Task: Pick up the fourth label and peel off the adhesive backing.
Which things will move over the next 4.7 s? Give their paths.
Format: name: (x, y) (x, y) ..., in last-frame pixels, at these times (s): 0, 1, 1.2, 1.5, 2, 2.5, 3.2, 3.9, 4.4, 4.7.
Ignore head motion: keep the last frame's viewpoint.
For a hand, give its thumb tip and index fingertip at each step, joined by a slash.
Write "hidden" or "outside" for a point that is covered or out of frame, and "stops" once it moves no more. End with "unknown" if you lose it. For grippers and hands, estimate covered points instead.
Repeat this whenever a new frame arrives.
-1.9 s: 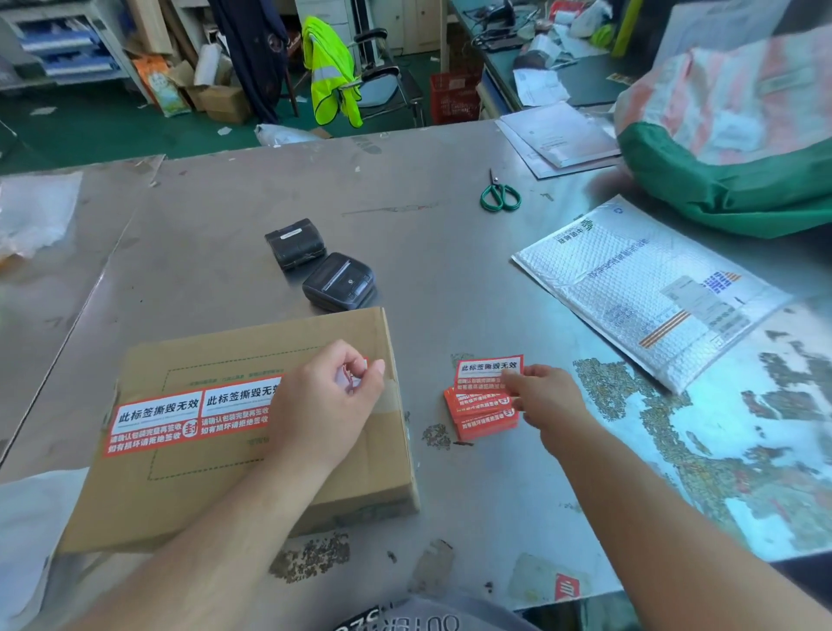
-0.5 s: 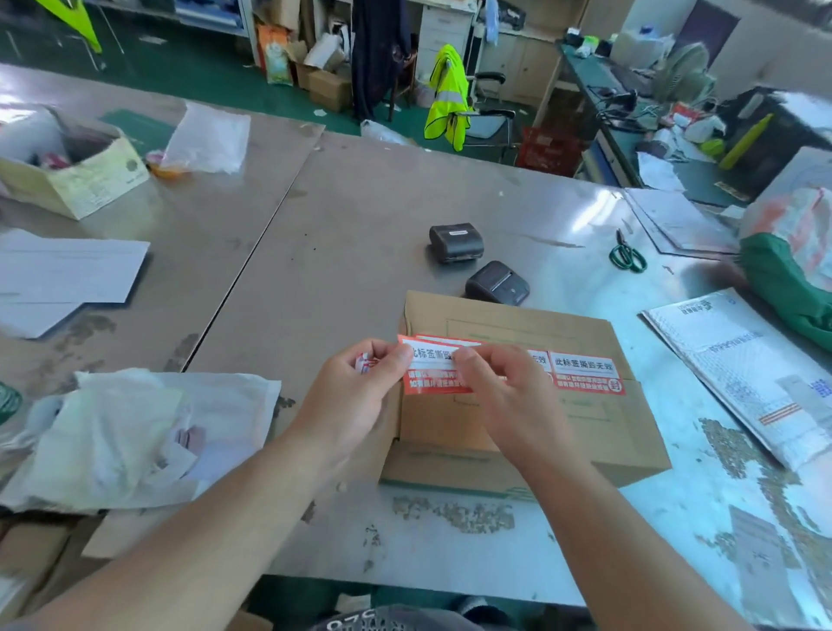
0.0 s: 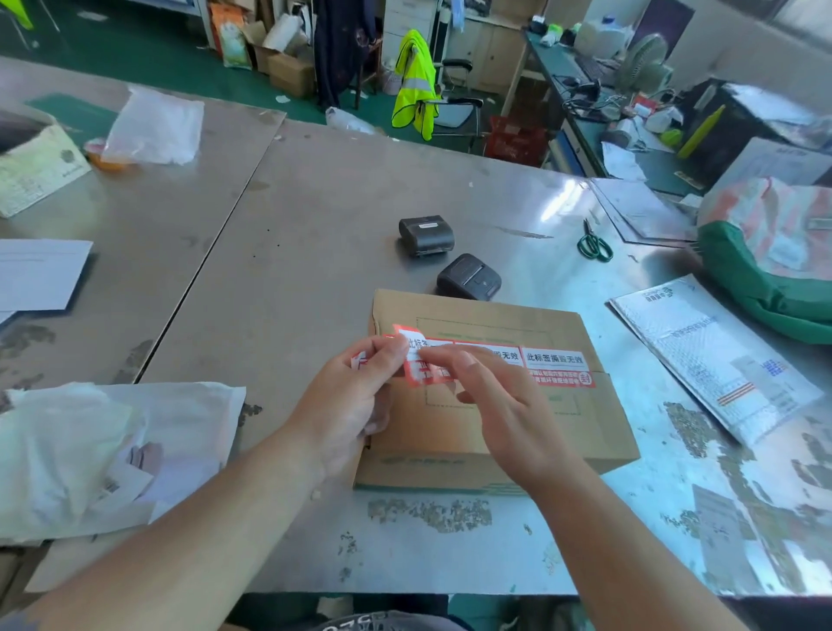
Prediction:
red and white seal label: (424, 356) (405, 343) (405, 337) (402, 334) (410, 332) (408, 330) (407, 338) (427, 346) (432, 343) (442, 324)
crumpled wad of label backing paper: (361, 359) (348, 338) (345, 337) (338, 338) (350, 331) (356, 329) (363, 333) (377, 340) (374, 336) (352, 337)
left hand: (402, 334)/(417, 354) (392, 325)/(398, 338) (390, 319)/(398, 340) (385, 335)/(390, 344) (397, 331)/(397, 339) (400, 322)/(406, 332) (408, 331)/(406, 344) (427, 343)/(422, 351) (433, 346)/(421, 352) (388, 335)/(384, 339)
right hand: (461, 351)/(419, 352) (448, 324)/(397, 334) (450, 317)/(400, 329) (445, 314)/(399, 327) (450, 312)/(410, 332) (452, 306)/(416, 344) (443, 316)/(408, 354) (443, 305)/(410, 334) (446, 310)/(409, 330) (465, 298)/(431, 315)

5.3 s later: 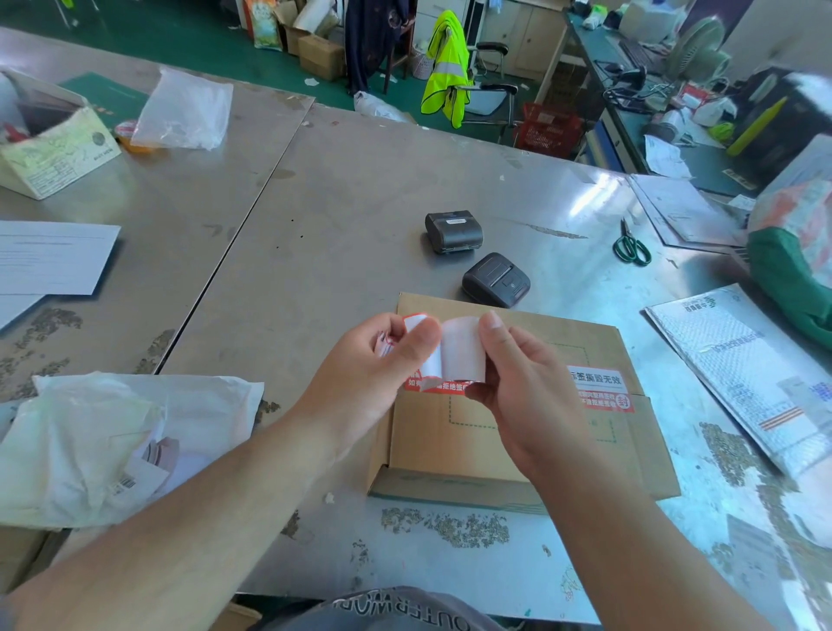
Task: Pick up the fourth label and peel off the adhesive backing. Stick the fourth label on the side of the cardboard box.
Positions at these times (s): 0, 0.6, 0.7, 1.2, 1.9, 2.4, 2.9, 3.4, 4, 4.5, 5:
red and white seal label: (462, 349) (466, 346) (470, 344) (495, 337) (482, 335) (468, 348) (450, 362) (389, 343) (372, 348) (371, 338) (380, 352)
crumpled wad of label backing paper: (386, 346) (380, 362) (378, 362) (356, 351) (359, 355) (374, 359) (379, 370) hidden hidden (302, 357) (320, 367)
left hand: (446, 313)/(429, 355) (394, 343)/(393, 328) (392, 345)/(390, 320) (359, 344)/(371, 304) (387, 320)/(397, 317) (442, 368)/(414, 350) (423, 364)/(409, 371) (370, 339)/(378, 357) (352, 355)/(367, 363) (349, 336)/(348, 347) (372, 355)/(354, 375)
right hand: (486, 315)/(452, 342) (504, 322)/(473, 341) (511, 320)/(480, 338) (530, 312)/(508, 330) (518, 318)/(501, 332) (498, 328)/(487, 343) (480, 335)/(466, 344) (437, 319)/(427, 338) (401, 306)/(406, 332) (402, 291)/(406, 325) (394, 315)/(407, 328)

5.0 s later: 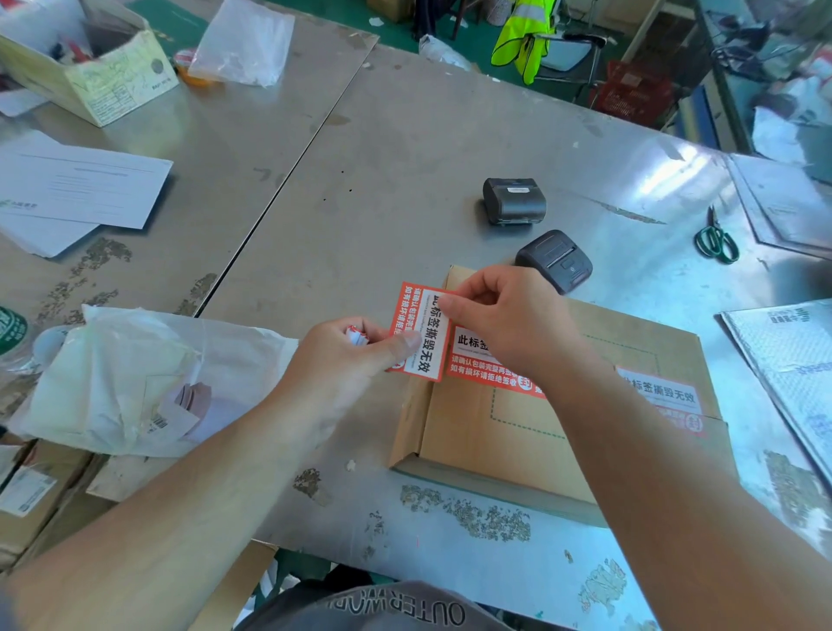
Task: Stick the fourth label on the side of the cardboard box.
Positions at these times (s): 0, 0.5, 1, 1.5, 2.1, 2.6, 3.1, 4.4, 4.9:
crumpled wad of label backing paper: (356, 338) (366, 340) (369, 341) (370, 344) (390, 348) (389, 348) (384, 376) (385, 387) (378, 357)
left hand: (413, 332)/(391, 352) (422, 335)/(401, 350) (421, 337)/(398, 355) (424, 340)/(399, 354) (444, 341)/(421, 351) (453, 342)/(420, 346) (449, 359)/(413, 366) (441, 367)/(424, 382) (425, 325)/(426, 373)
right hand: (443, 290)/(455, 307) (444, 295)/(458, 307) (445, 298)/(459, 309) (447, 301)/(461, 310) (445, 305)/(460, 312) (447, 294)/(460, 311) (447, 292)/(463, 311) (449, 292)/(477, 287) (451, 301)/(476, 294)

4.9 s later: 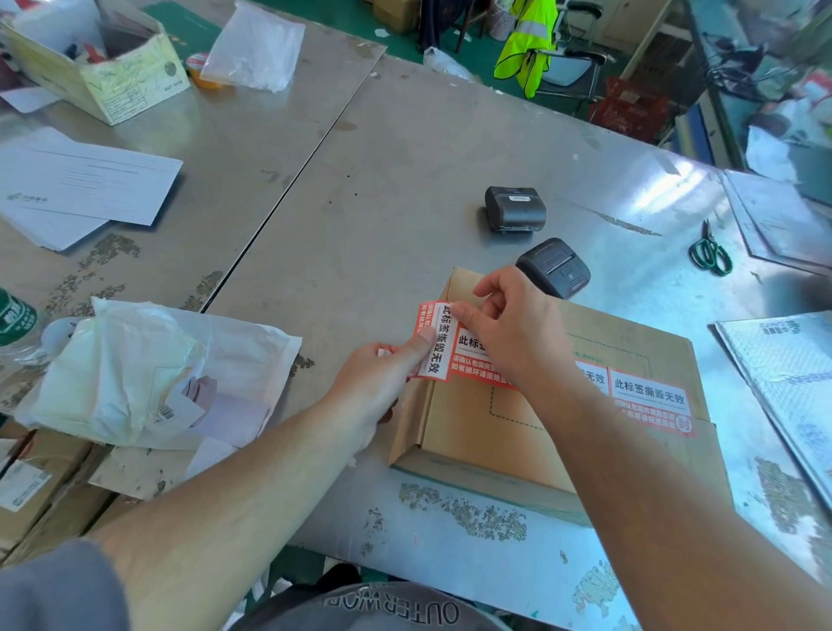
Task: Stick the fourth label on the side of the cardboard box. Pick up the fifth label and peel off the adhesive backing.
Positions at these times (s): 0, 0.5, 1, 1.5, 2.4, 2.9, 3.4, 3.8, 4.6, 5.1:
red and white seal label: hidden hidden hidden hidden hidden hidden (708, 461) (708, 461) (708, 461) (669, 450)
crumpled wad of label backing paper: (383, 353) (390, 364) (395, 373) (413, 314) (406, 330) (429, 317) (445, 326) (609, 362) (713, 407) (703, 407)
left hand: (430, 323)/(430, 370) (441, 288)/(440, 337) (417, 342)/(414, 370) (435, 292)/(429, 313) (429, 309)/(429, 337) (456, 300)/(432, 335) (489, 317)/(457, 324) (655, 351)/(624, 364) (742, 397)/(719, 406) (731, 395)/(707, 405)
right hand: (455, 300)/(479, 295) (459, 303)/(477, 299) (458, 303)/(477, 302) (459, 303)/(478, 301) (472, 289)/(482, 294) (579, 332)/(573, 344) (606, 327)/(596, 350) (735, 384)/(714, 403) (760, 465)/(744, 487) (712, 445)/(706, 470)

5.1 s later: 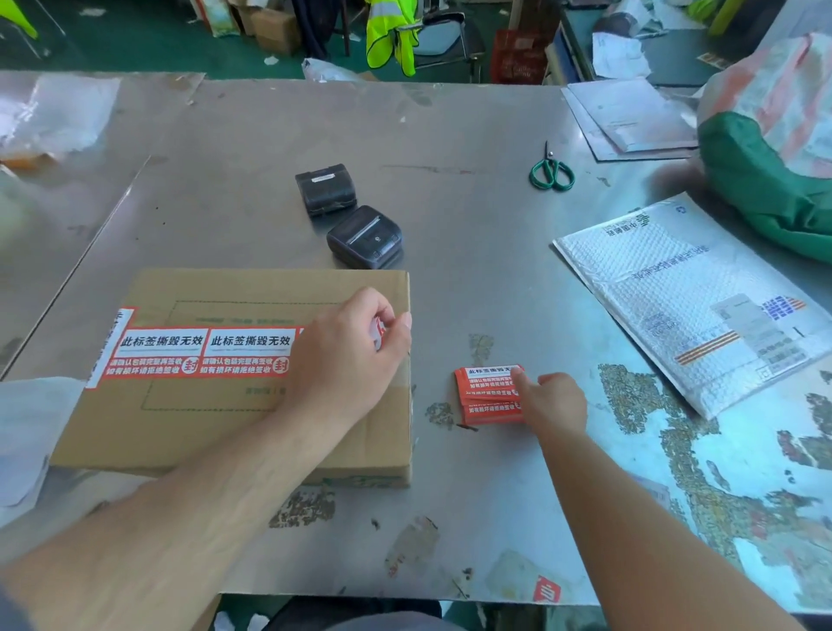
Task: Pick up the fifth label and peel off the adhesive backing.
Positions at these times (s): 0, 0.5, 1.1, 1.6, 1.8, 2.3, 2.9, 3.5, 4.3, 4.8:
red and white seal label: (494, 383) (496, 382) (517, 382) (509, 331) (498, 342) (490, 346) (469, 360) (457, 349) (460, 353) (468, 364)
crumpled wad of label backing paper: (377, 333) (378, 333) (376, 332) (384, 323) (413, 324) (408, 332) (394, 346) (384, 347) (389, 353) (406, 361)
left hand: (405, 313)/(383, 329) (405, 313)/(384, 329) (402, 314)/(382, 329) (436, 292)/(434, 330) (472, 316)/(458, 330) (465, 326)/(449, 347) (454, 330)/(443, 358) (445, 330)/(450, 346) (456, 352)/(461, 348) (470, 359)/(460, 370)
right hand: (519, 366)/(530, 393) (517, 369)/(527, 394) (538, 373)/(536, 393) (537, 344)/(540, 360) (531, 347)/(528, 367) (531, 339)/(531, 362) (501, 358)/(523, 350) (502, 376)/(469, 355) (511, 368)/(465, 346) (521, 372)/(461, 361)

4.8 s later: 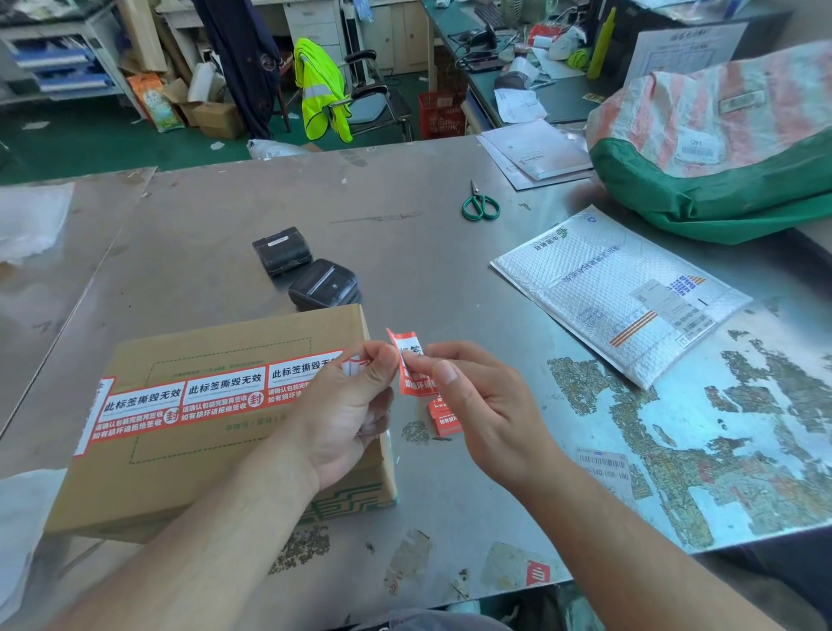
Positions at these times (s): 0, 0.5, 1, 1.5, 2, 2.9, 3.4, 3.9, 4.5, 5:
red and white seal label: (411, 363) (422, 365) (422, 365) (422, 364) (418, 363) (414, 365) (418, 369) (419, 376) (428, 390) (432, 386)
crumpled wad of label backing paper: (355, 364) (360, 371) (362, 370) (369, 367) (359, 367) (362, 362) (368, 366) (373, 377) (382, 387) (377, 384)
left hand: (399, 349)/(403, 368) (412, 368)/(411, 372) (413, 367)/(408, 372) (413, 366)/(411, 373) (403, 360)/(405, 365) (403, 361)/(404, 364) (415, 366)/(413, 369) (414, 374)/(415, 385) (423, 388)/(422, 403) (424, 388)/(419, 396)
right hand: (446, 357)/(405, 362) (466, 346)/(417, 361) (457, 350)/(420, 366) (455, 348)/(428, 375) (453, 345)/(425, 374) (457, 342)/(415, 368) (450, 352)/(421, 393) (462, 336)/(408, 373) (434, 355)/(421, 390) (447, 358)/(441, 387)

